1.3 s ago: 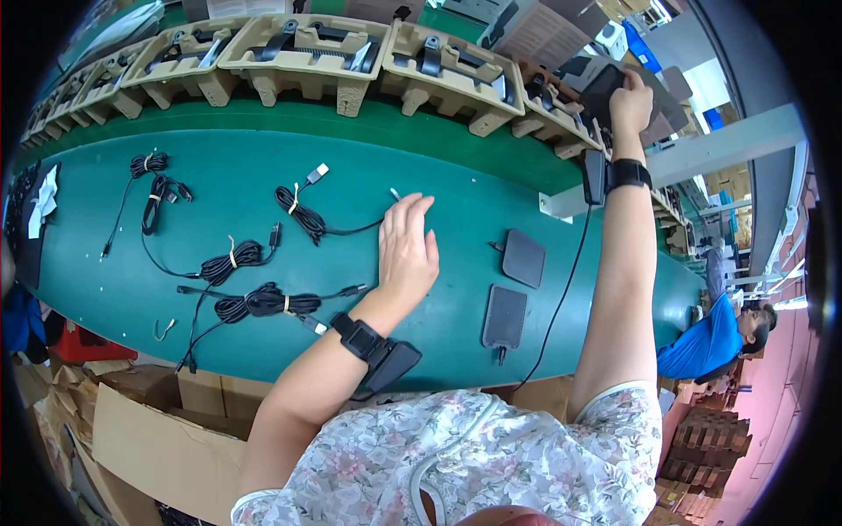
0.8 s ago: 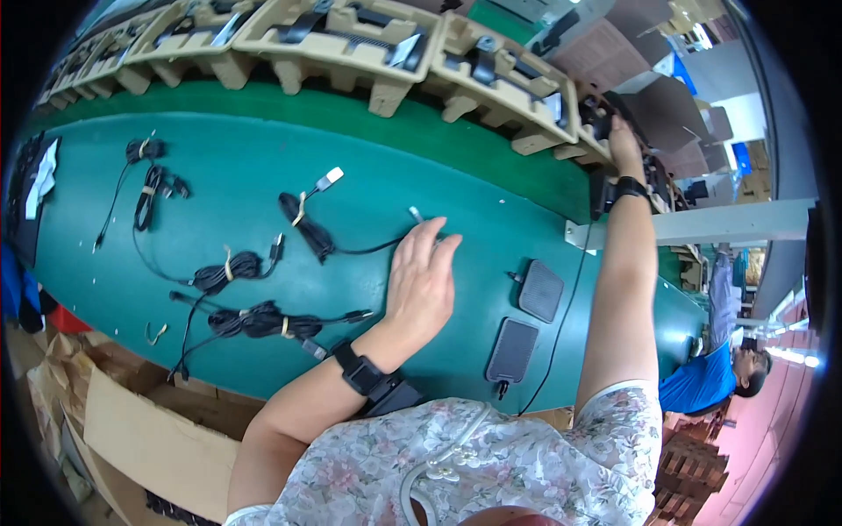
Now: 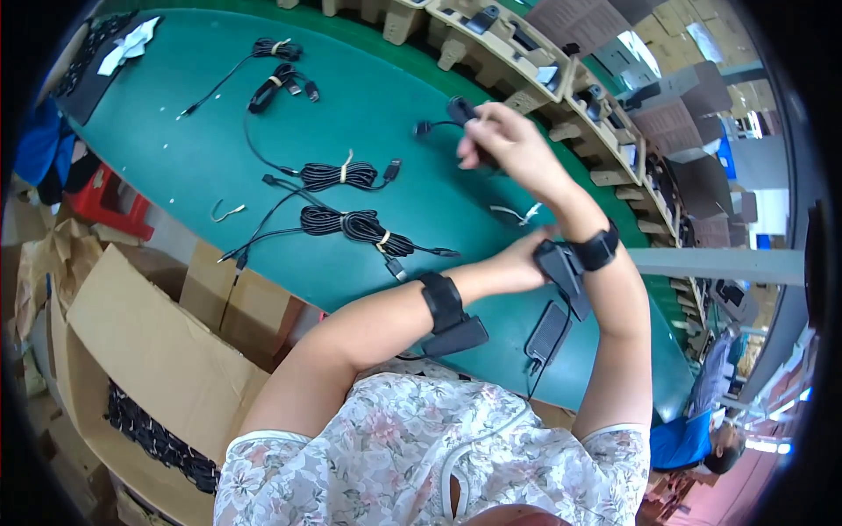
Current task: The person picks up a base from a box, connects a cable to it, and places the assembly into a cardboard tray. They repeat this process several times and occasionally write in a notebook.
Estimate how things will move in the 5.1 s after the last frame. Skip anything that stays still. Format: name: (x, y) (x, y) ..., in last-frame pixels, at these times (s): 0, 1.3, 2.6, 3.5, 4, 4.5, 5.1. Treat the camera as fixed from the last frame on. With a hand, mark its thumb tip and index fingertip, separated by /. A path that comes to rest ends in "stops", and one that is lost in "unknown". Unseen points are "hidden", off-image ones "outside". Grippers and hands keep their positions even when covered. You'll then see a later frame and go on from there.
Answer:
bundled black USB cable: (474, 131) (669, 156) hidden hidden hidden hidden hidden
black rectangular base: (586, 281) (586, 281) (586, 281) (549, 272) (596, 202) (659, 166) hidden
left hand: (551, 261)/(559, 253) (522, 234)/(527, 218) (518, 233)/(524, 221) (542, 268)/(552, 238) (525, 233)/(533, 207) (516, 239)/(531, 211) (528, 242)/(543, 227)
right hand: (468, 129)/(470, 136) (672, 150)/(674, 161) (656, 163)/(657, 168) (555, 267)/(573, 247) (628, 188)/(626, 185) (669, 143)/(669, 139) (655, 144)/(659, 142)

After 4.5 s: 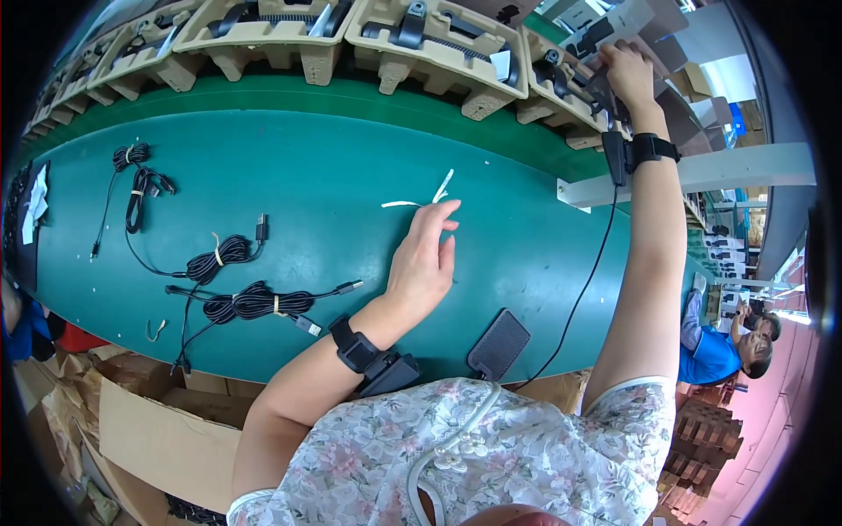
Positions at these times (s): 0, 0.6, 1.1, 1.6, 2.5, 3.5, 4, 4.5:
bundled black USB cable: (278, 302) (278, 302) (260, 297) (495, 119) (570, 127) (577, 84) hidden hidden
left hand: (449, 242)/(454, 205) (465, 241)/(475, 218) (469, 277)/(466, 244) (477, 230)/(486, 199) (459, 209)/(463, 210) (449, 206)/(456, 215) (450, 204)/(456, 213) (456, 209)/(459, 214)
right hand: (608, 57)/(606, 52) (591, 64)/(595, 59) (296, 292)/(276, 259) (498, 132)/(495, 111) (567, 136)/(572, 120) (568, 66)/(563, 64) (573, 69)/(578, 65) (586, 85)/(585, 74)

